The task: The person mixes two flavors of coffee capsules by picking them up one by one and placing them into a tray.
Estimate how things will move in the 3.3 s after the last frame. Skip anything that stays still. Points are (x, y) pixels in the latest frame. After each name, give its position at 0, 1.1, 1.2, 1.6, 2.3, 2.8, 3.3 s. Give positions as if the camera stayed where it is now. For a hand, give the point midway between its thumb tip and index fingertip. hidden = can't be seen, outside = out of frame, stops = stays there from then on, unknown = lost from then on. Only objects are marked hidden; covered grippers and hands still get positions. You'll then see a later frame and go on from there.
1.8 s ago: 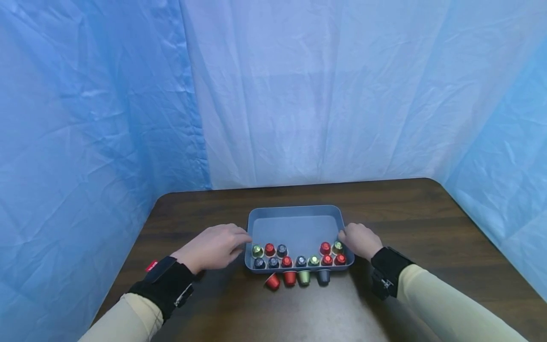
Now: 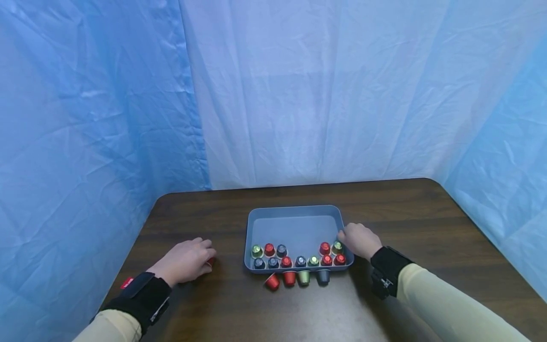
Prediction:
red coffee capsule: (210, 260) hidden hidden hidden (215, 246) (229, 237) hidden
left hand: (211, 264) (213, 268) (212, 268) (211, 266) (219, 253) (232, 244) unknown

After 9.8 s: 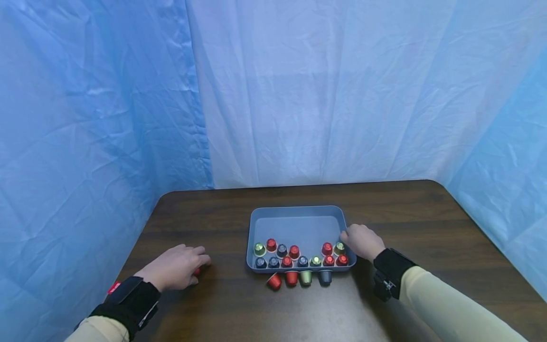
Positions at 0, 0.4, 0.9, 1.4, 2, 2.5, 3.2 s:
red coffee capsule: (197, 271) (196, 271) (201, 263) (205, 254) (217, 249) (236, 242) hidden
left hand: (202, 274) (201, 274) (202, 268) (207, 259) (221, 252) (239, 247) unknown

